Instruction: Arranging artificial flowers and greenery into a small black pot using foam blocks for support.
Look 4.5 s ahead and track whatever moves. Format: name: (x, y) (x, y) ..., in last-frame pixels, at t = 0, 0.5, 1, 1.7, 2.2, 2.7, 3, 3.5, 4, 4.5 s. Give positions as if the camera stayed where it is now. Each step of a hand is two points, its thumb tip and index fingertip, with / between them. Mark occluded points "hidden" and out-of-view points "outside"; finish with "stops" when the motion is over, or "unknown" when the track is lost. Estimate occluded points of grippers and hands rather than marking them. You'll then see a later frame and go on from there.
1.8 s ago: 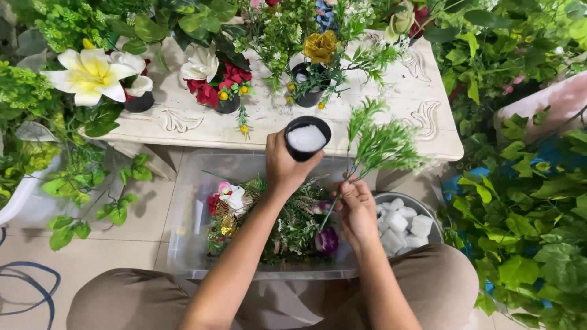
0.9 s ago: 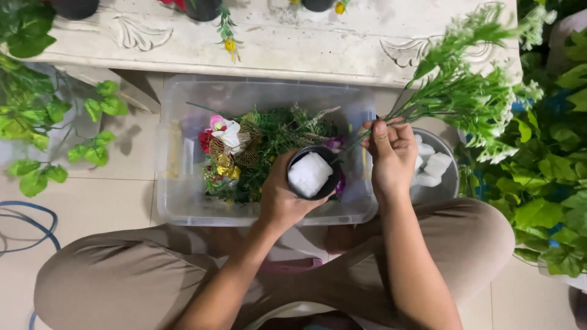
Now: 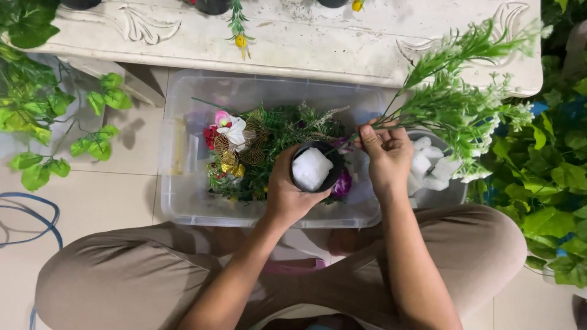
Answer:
small black pot with white foam: (316, 168) (318, 170) (318, 169) (327, 170) (325, 170) (322, 172) (322, 167) stops
green sprig with small white flowers: (445, 99) (436, 93) (428, 90) (434, 81) (435, 83) (437, 107) (439, 102) (417, 82) (432, 97) (436, 90)
left hand: (329, 183)/(307, 149) (333, 186)/(310, 149) (337, 188)/(312, 152) (344, 187)/(317, 151) (339, 187)/(317, 151) (336, 188)/(315, 153) (336, 185)/(313, 149) stops
right hand: (370, 129)/(375, 127) (363, 126)/(364, 126) (354, 127)/(354, 129) (354, 132)/(359, 135) (359, 132)/(360, 141) (346, 136)/(346, 152) (350, 139)/(353, 145) (365, 130)/(365, 132) stops

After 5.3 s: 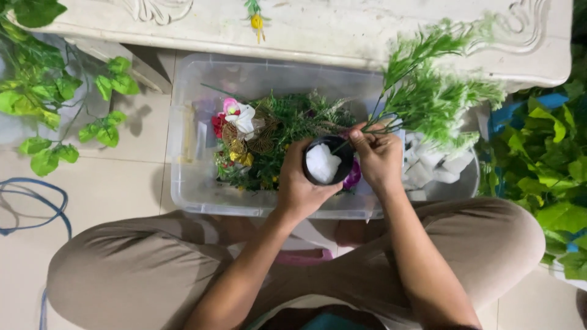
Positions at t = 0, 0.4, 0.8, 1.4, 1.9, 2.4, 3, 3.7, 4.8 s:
small black pot with white foam: (327, 161) (327, 154) (329, 156) (328, 152) (334, 152) (332, 173) (330, 196) (330, 191) (293, 135)
green sprig with small white flowers: (427, 92) (411, 76) (428, 83) (399, 80) (400, 69) (371, 77) (332, 103) (329, 107) (228, 73)
left hand: (341, 176)/(321, 141) (343, 172)/(320, 137) (344, 171)/(321, 136) (348, 169)/(319, 134) (361, 175)/(326, 131) (321, 141)/(318, 124) (325, 146)/(321, 137) (319, 142)/(316, 142) (325, 153)/(267, 108)
right hand: (356, 132)/(356, 133) (360, 125)/(364, 123) (362, 123)/(367, 122) (353, 129)/(357, 128) (356, 129)/(350, 126) (348, 148)/(346, 145) (333, 152)/(337, 157) (342, 141)/(343, 149) (330, 149)/(332, 139)

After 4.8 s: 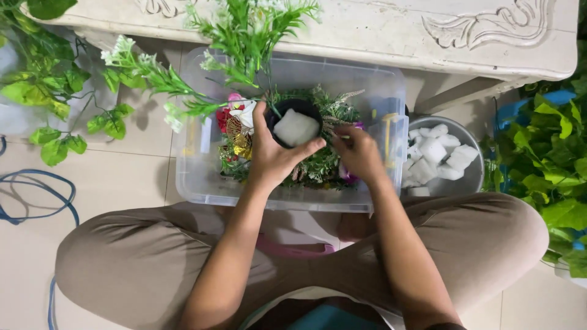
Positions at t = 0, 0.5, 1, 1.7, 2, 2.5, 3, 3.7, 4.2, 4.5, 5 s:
green sprig with small white flowers: (231, 60) (228, 63) (226, 64) (231, 66) (229, 67) (240, 69) stops
green sprig with small white flowers: (326, 151) (332, 127) (348, 131) (335, 128) (337, 122) (339, 129) (340, 110) (365, 110) (370, 108) (371, 107) (363, 104)
left hand: (328, 145)/(271, 97) (328, 143)/(263, 96) (320, 143)/(263, 99) (328, 142)/(265, 98) (326, 143)/(265, 98) (321, 150)/(275, 110) (329, 148)/(274, 103) stops
right hand: (334, 142)/(337, 132) (346, 139)/(349, 133) (401, 110)/(394, 115) (318, 156)/(345, 168) (329, 158)/(328, 149) (321, 162)/(335, 166) (330, 145)/(331, 150) (315, 176)/(335, 132) (333, 148)/(341, 140) (335, 150)/(338, 140) (330, 151)/(339, 146)

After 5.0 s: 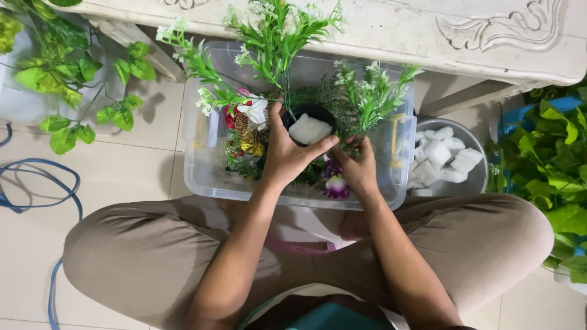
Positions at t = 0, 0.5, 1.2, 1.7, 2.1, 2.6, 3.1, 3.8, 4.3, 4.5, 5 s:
small black pot with white foam: (310, 127) (312, 127) (320, 129) (311, 127) (313, 126) (319, 128) (324, 128) (325, 132) stops
green sprig with small white flowers: (255, 57) (260, 55) (273, 55) (250, 60) (251, 59) (263, 56) (265, 63) (268, 67) (295, 75) (299, 73) (297, 61)
green sprig with small white flowers: (372, 101) (376, 101) (383, 88) (399, 92) (407, 97) (455, 84) (450, 94) (462, 98) (467, 93) (467, 95) (461, 109)
left hand: (342, 136)/(286, 96) (344, 138)/(288, 96) (343, 148)/(298, 102) (347, 139)/(281, 97) (346, 139)/(281, 95) (346, 146)/(292, 98) (352, 148)/(300, 97) (353, 157)/(304, 101) (357, 162)/(327, 119) (358, 160)/(320, 115) (353, 150)/(326, 116)
right hand: (338, 148)/(347, 143) (335, 151)/(349, 149) (368, 134)/(391, 125) (370, 137)/(383, 125) (378, 145)/(392, 138) (402, 140)/(410, 121) (388, 123)/(399, 106) (395, 116)/(408, 103) (392, 113)/(403, 99) (383, 113)/(401, 97) (379, 116)/(383, 105)

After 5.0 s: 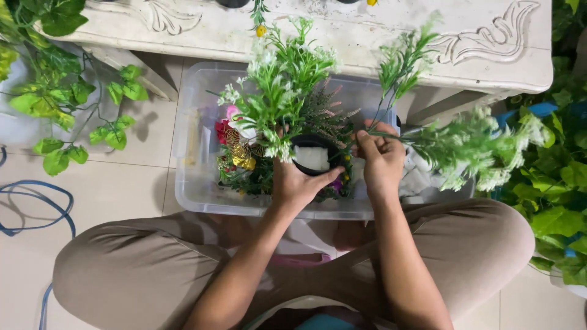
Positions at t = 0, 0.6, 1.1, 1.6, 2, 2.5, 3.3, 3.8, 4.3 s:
green sprig with small white flowers: (282, 90) (287, 94) (293, 98) (289, 95) (296, 87) (298, 97) (278, 102) (273, 92) (284, 99)
green sprig with small white flowers: (440, 124) (438, 119) (432, 112) (423, 121) (421, 119) (435, 128) (411, 124) (416, 129) (419, 122)
left hand: (340, 169)/(312, 138) (342, 168)/(314, 144) (338, 174)/(294, 140) (341, 165)/(289, 131) (347, 167)/(292, 133) (349, 169)/(314, 144) (342, 164)/(317, 152) (346, 168)/(330, 152) (353, 183)/(312, 137)
right hand: (364, 134)/(367, 123) (365, 135)/(369, 122) (358, 138)/(362, 134) (351, 144)/(353, 144) (348, 141)/(349, 136) (366, 135)/(370, 134) (346, 141)/(354, 140) (355, 136)/(365, 122) (358, 135)/(356, 125)

